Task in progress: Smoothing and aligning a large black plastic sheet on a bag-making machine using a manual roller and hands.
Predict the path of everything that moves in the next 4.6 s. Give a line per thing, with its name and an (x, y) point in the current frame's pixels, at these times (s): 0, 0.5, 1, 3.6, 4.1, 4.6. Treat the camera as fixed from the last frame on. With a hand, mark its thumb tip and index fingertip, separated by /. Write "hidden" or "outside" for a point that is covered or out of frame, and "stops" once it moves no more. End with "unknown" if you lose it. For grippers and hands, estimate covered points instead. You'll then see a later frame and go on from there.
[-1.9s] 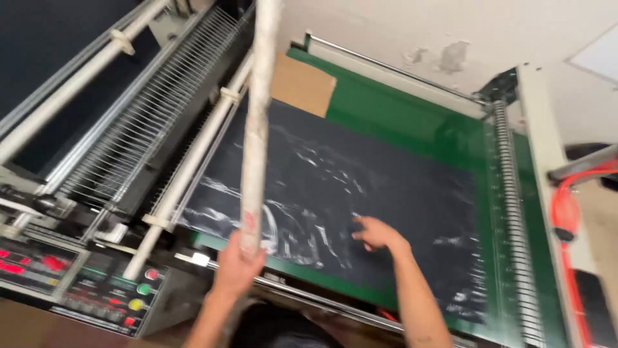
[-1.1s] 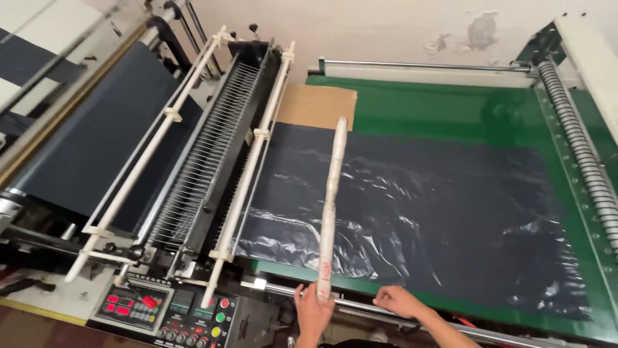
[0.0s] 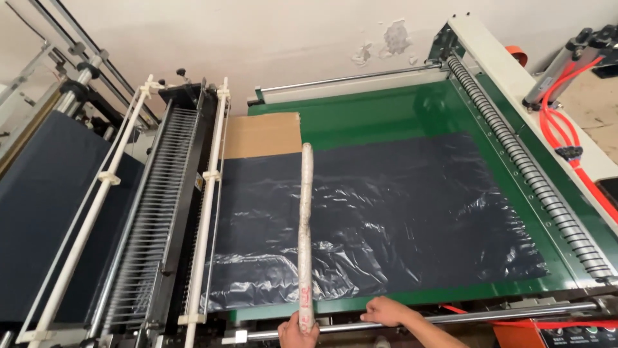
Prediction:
white wrapped stick roller: (305, 237) (307, 234) (306, 230) hidden hidden (332, 234)
right hand: (361, 317)/(377, 317) (361, 316)/(379, 315) (359, 316)/(375, 317) (463, 335)/(455, 281) (452, 333)/(452, 291) (433, 327)/(436, 303)

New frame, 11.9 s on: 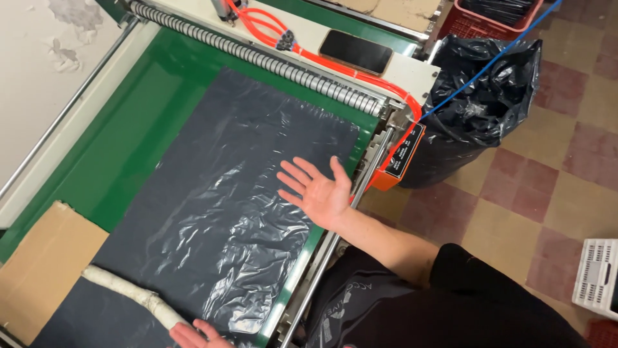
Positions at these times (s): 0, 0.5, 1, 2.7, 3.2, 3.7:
white wrapped stick roller: (150, 301) (150, 301) (150, 301) (147, 326) outside outside
right hand: (332, 157)/(293, 159) (253, 210)/(217, 189) (249, 307)/(210, 275) (389, 183)/(393, 165) unknown

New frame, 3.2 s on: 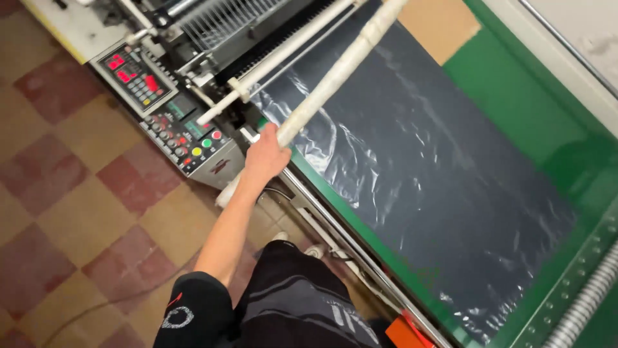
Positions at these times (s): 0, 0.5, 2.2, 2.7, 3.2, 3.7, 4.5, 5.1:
white wrapped stick roller: (321, 94) (365, 86) (302, 22) (470, 184) (529, 196) (410, 108) (352, 62) (417, 139)
left hand: (285, 152)/(277, 132) (334, 156)/(326, 140) (275, 79)/(257, 70) (443, 210)/(432, 199) (465, 225)/(475, 208) (292, 159)/(297, 155) (274, 101)/(282, 98) (321, 134)/(329, 130)

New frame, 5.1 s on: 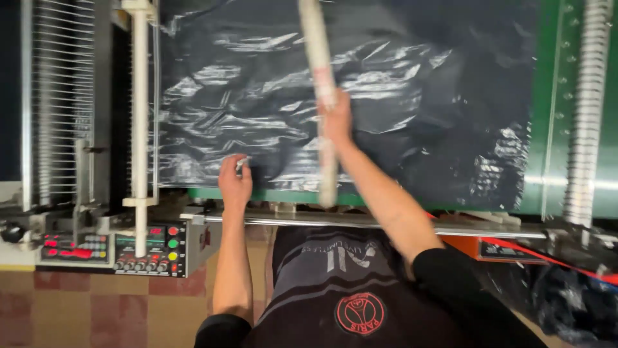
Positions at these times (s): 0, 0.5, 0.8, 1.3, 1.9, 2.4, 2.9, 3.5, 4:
white wrapped stick roller: (323, 87) (531, 104) (494, 91) (276, 115) (421, 178) (499, 117) (321, 109) (417, 101) (506, 106)
black plastic sheet: (343, 102) (341, 95) (342, 94) (324, 131) (308, 113) (343, 107) (357, 111) (352, 105) (338, 105)
left hand: (243, 164)/(244, 156) (350, 140)/(336, 109) (341, 141)/(324, 112) (260, 180)/(247, 169) (266, 168)/(257, 155) (337, 162)/(329, 135) (276, 164)/(253, 142) (287, 164)/(273, 141) (333, 157)/(325, 133)
right hand: (319, 100)/(336, 90) (519, 118)/(541, 115) (480, 107)/(490, 102) (277, 105)/(277, 104) (451, 112)/(458, 112) (489, 125)/(497, 128) (318, 106)/(322, 101) (407, 112)/(423, 110) (497, 122)/(508, 123)

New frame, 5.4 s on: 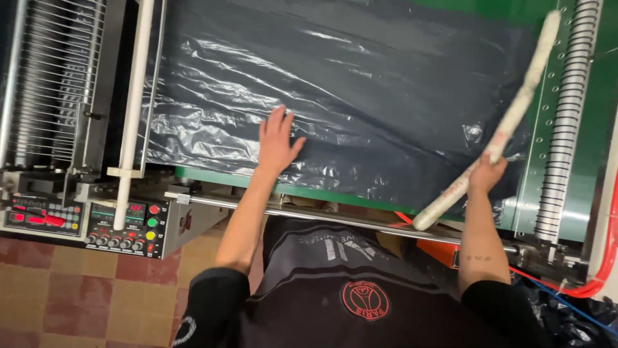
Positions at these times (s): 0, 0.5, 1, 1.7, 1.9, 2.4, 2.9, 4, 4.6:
white wrapped stick roller: (509, 124) (454, 101) (284, 104) (502, 121) (502, 108) (372, 90) (295, 96) (423, 120) (276, 94)
black plastic sheet: (338, 102) (341, 103) (342, 116) (336, 106) (326, 104) (317, 128) (317, 128) (355, 117) (298, 96)
left hand: (304, 137)/(292, 113) (319, 157)/(304, 124) (251, 142)/(236, 127) (301, 142)/(291, 114) (313, 156)/(309, 127) (291, 170)/(274, 133) (266, 155)/(251, 134) (335, 193)/(343, 178) (248, 141)/(250, 134)
right hand: (487, 148)/(497, 152) (442, 119)/(444, 120) (283, 103)/(284, 95) (486, 141)/(499, 145) (479, 136)/(489, 139) (371, 95)/(371, 95) (295, 101)/(300, 96) (419, 119)/(430, 115) (273, 90)/(277, 84)

